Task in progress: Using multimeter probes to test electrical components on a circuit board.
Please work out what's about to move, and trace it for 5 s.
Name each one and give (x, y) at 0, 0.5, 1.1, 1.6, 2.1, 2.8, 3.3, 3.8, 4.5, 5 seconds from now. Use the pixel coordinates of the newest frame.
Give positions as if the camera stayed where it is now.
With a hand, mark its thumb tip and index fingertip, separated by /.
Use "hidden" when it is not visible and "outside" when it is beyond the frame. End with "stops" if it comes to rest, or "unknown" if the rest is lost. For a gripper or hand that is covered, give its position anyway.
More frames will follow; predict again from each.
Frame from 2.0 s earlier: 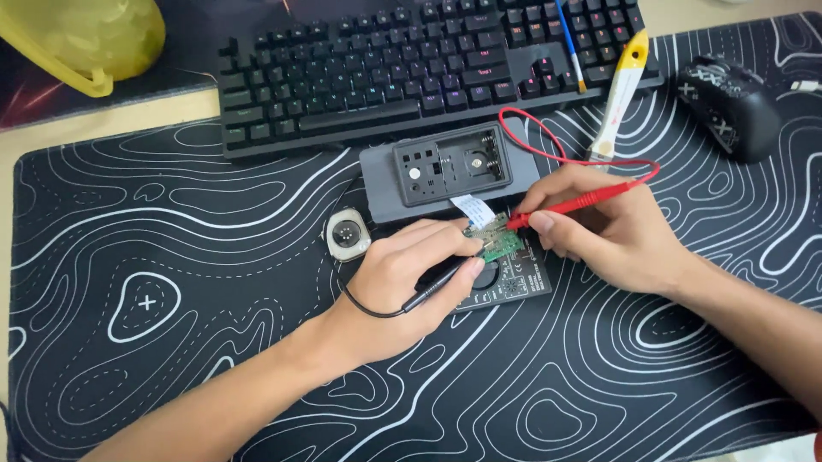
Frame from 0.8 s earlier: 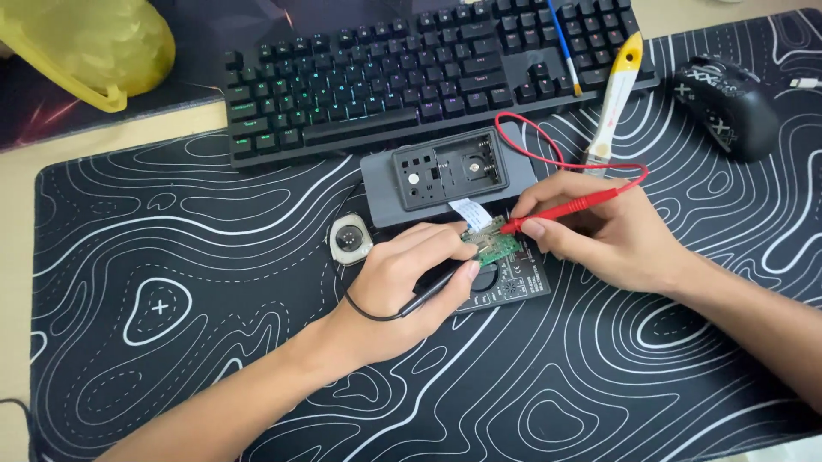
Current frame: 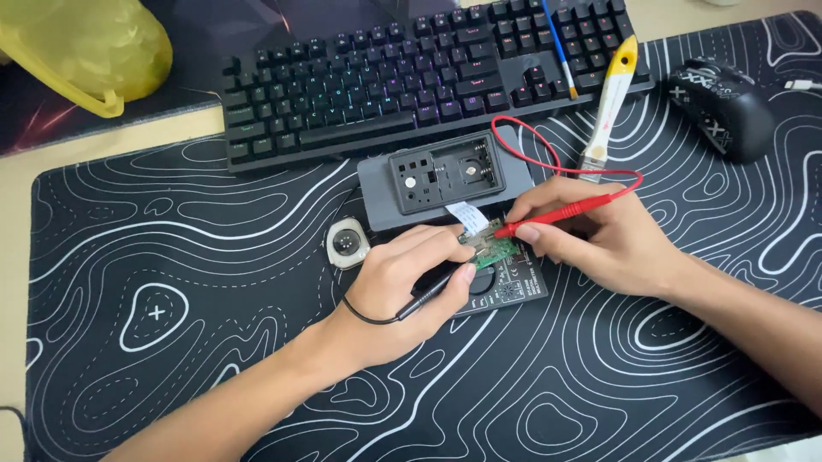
red multimeter probe: (555, 216) (556, 219) (564, 215) (560, 232) (558, 247) (564, 236) (568, 228) (553, 285) (549, 286) (544, 291)
right hand: (525, 231)/(510, 220) (524, 235)/(511, 220) (530, 228)/(519, 215) (527, 245)/(512, 225) (524, 258)/(514, 234) (531, 246)/(519, 227) (531, 240)/(522, 223) (522, 266)/(507, 253) (521, 269)/(505, 264) (515, 268)/(508, 265)

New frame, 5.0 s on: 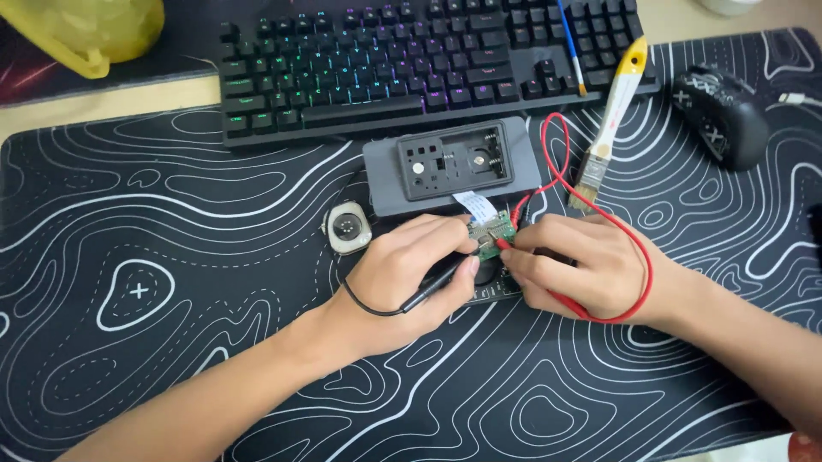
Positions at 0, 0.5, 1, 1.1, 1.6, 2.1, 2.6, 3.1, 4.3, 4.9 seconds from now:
red multimeter probe: (545, 285) (551, 276) (575, 224) (573, 213) (570, 206) (570, 209) (568, 210) (570, 207) (571, 218) (573, 220)
left hand: (474, 263)/(462, 261) (470, 262)/(465, 261) (471, 261)/(462, 264) (471, 263)/(461, 265) (471, 263)/(465, 262) (474, 259)/(467, 264) (471, 259)/(467, 261) (471, 259)/(468, 261) (475, 260)/(476, 245) (473, 260)/(476, 249)
right hand: (516, 261)/(510, 258) (516, 266)/(517, 261) (535, 231)/(527, 226) (536, 226)/(525, 221) (536, 217)/(523, 213) (535, 221)/(523, 212) (534, 221)/(521, 214) (536, 219)/(524, 211) (532, 230)/(516, 216) (532, 231)/(518, 221)

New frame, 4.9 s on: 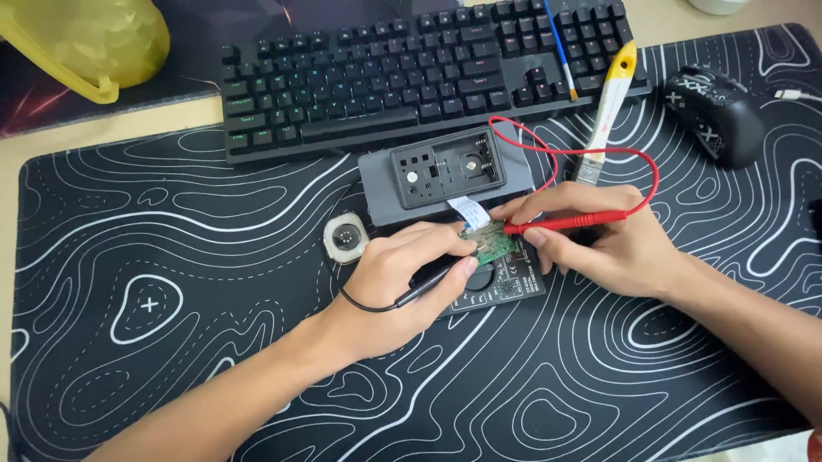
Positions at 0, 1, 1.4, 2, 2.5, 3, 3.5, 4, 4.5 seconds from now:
left hand: (469, 266)/(472, 255) (467, 265)/(468, 259) (466, 267)/(465, 261) (467, 266)/(464, 261) (467, 268)/(464, 262) (467, 268)/(466, 262) (465, 267)/(460, 267) (469, 267)/(468, 252) (469, 267)/(468, 259)

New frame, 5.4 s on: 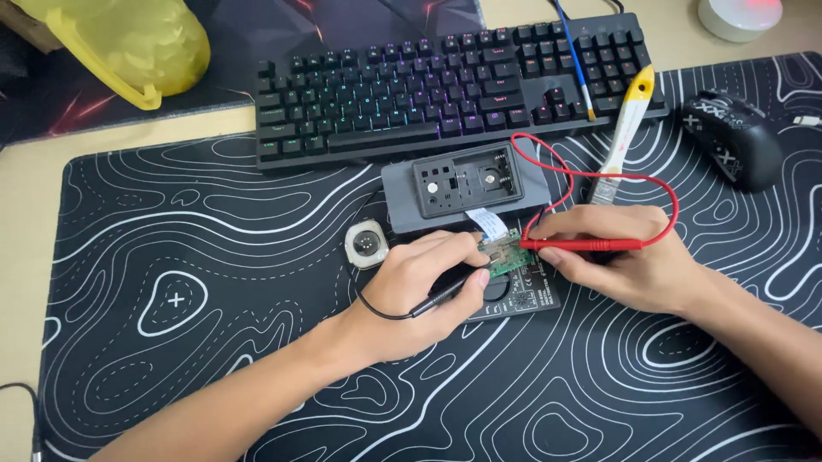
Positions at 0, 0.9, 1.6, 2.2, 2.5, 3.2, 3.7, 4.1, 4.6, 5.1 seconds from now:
red multimeter probe: (581, 245) (582, 244) (584, 240) (581, 241) (572, 240) (567, 244) (566, 246) (559, 249) stops
right hand: (548, 258)/(535, 238) (547, 256)/(536, 236) (549, 254)/(537, 234) (546, 256)/(535, 236) (539, 254)/(524, 238) (535, 260)/(521, 241) (533, 264)/(516, 242) stops

